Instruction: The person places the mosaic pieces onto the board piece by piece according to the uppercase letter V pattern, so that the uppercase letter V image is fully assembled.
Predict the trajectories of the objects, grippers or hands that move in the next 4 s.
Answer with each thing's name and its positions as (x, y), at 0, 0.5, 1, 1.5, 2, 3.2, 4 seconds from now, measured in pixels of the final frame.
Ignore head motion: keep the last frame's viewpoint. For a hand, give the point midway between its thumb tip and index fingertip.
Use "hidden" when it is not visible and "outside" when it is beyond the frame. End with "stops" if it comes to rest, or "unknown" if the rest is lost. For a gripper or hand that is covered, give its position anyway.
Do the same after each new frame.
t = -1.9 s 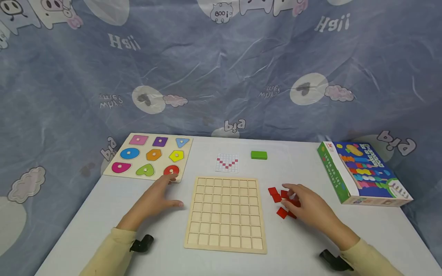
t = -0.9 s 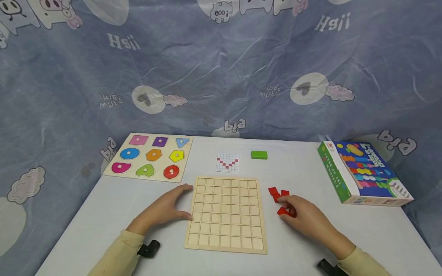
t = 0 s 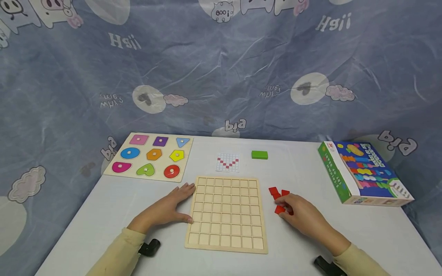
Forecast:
red square mosaic tile: (280, 209) (280, 209) (278, 208) (277, 208) (273, 206) (257, 208) (244, 215)
right hand: (282, 210) (282, 210) (281, 210) (280, 209) (279, 206) (263, 208) (249, 214)

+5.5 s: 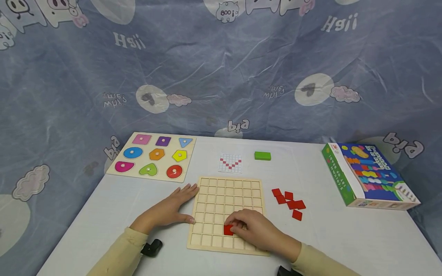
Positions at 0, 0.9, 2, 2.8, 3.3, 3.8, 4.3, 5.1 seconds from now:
right hand: (233, 228) (233, 231) (234, 229) (245, 223) (258, 218) (272, 209) (280, 202) (283, 202)

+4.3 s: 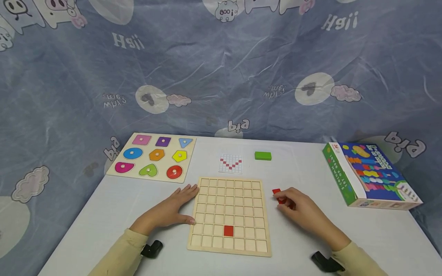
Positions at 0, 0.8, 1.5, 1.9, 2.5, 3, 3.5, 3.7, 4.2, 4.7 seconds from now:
red square mosaic tile: (281, 200) (279, 204) (276, 208) (276, 208) (275, 208) (271, 205) (266, 205) (264, 206) (258, 208) (251, 210)
right hand: (281, 203) (284, 203) (280, 208) (280, 210) (279, 210) (278, 206) (273, 205) (271, 205) (265, 209) (257, 210)

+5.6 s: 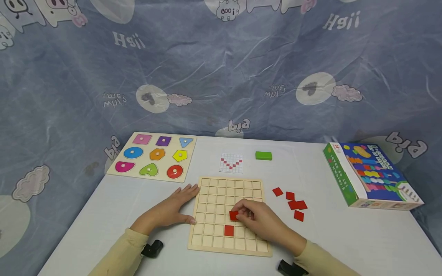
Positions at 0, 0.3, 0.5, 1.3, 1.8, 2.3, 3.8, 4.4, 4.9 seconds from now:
red square mosaic tile: (234, 215) (229, 217) (226, 218) (219, 219) stops
right hand: (240, 215) (234, 217) (231, 217) (224, 218) (225, 220) (224, 220) (239, 214) (255, 209) (269, 201)

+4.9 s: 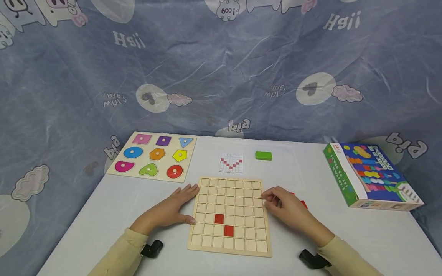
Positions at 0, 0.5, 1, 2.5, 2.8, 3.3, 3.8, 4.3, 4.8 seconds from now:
red square mosaic tile: (278, 192) (278, 192) (277, 191) (274, 193) (274, 193) (271, 193) (267, 194) (260, 196) (252, 199)
right hand: (269, 201) (279, 194) (281, 191) (279, 193) (279, 192) (277, 192) (273, 193) (266, 196) (258, 198)

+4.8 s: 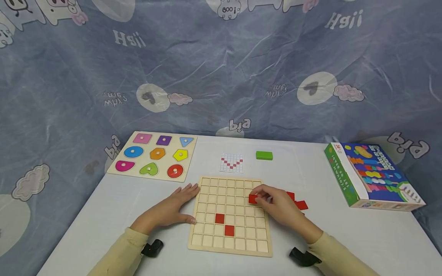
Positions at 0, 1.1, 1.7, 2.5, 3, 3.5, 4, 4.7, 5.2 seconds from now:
red square mosaic tile: (253, 199) (231, 205) (219, 206) (211, 208) stops
right hand: (258, 198) (236, 204) (223, 205) (216, 208) (216, 208) (215, 208) (215, 208) (223, 207) (238, 208)

